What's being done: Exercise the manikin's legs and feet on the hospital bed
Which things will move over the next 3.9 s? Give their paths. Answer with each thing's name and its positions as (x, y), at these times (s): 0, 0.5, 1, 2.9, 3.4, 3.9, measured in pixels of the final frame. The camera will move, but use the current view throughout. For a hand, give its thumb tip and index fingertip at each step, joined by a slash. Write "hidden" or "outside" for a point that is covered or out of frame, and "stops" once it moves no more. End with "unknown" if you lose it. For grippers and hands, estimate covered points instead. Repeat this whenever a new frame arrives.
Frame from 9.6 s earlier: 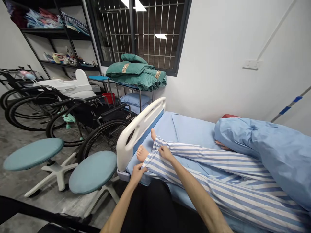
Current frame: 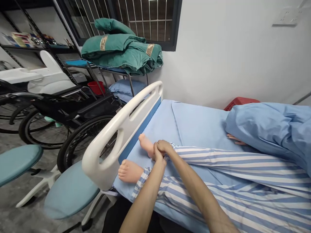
right hand: (156, 144)/(157, 147) (157, 152)/(158, 150) (138, 173)/(143, 173) unknown

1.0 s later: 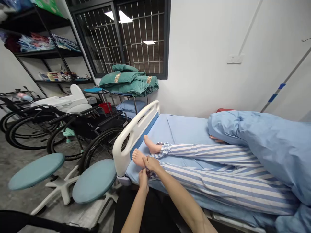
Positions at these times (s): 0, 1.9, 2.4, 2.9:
left hand: (146, 168)/(146, 168) (151, 160)/(154, 162) (151, 163)/(152, 166) (146, 160)/(154, 165)

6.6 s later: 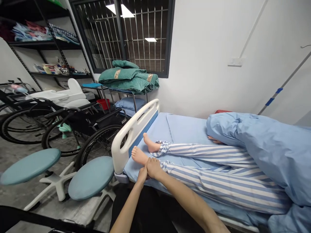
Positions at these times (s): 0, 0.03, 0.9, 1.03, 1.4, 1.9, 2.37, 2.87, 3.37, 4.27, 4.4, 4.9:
left hand: (149, 164)/(151, 169) (148, 163)/(150, 168) (149, 133)/(149, 135) unknown
right hand: (148, 171)/(148, 161) (148, 169)/(148, 162) (147, 150)/(151, 143) stops

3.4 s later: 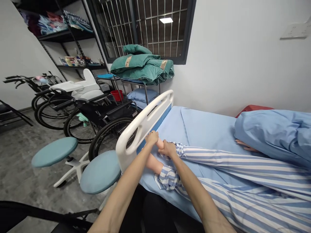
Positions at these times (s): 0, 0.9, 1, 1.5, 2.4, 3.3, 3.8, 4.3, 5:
manikin foot: (153, 163) (153, 163) (153, 163) (153, 163) (147, 165) (153, 161) stops
left hand: (157, 132)/(155, 134) (160, 134)/(158, 135) (159, 133)/(159, 133) (158, 133)/(158, 132) (143, 149)/(141, 147) (152, 148)/(150, 150) (149, 145)/(148, 146) (145, 153)/(143, 148) (152, 151)/(148, 152)
right hand: (159, 150)/(164, 145) (159, 149)/(164, 144) (159, 149)/(164, 144) (159, 150)/(164, 145) (155, 163)/(158, 154) (157, 175)/(159, 163) stops

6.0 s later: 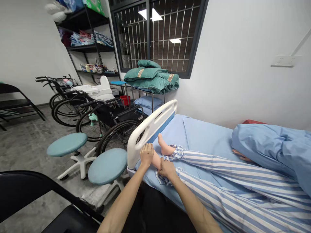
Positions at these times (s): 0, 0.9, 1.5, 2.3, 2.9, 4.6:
right hand: (158, 171)/(161, 162) (160, 170)/(161, 162) (159, 170)/(162, 162) (159, 171)/(162, 162) (160, 172)/(162, 162) (161, 148)/(163, 141)

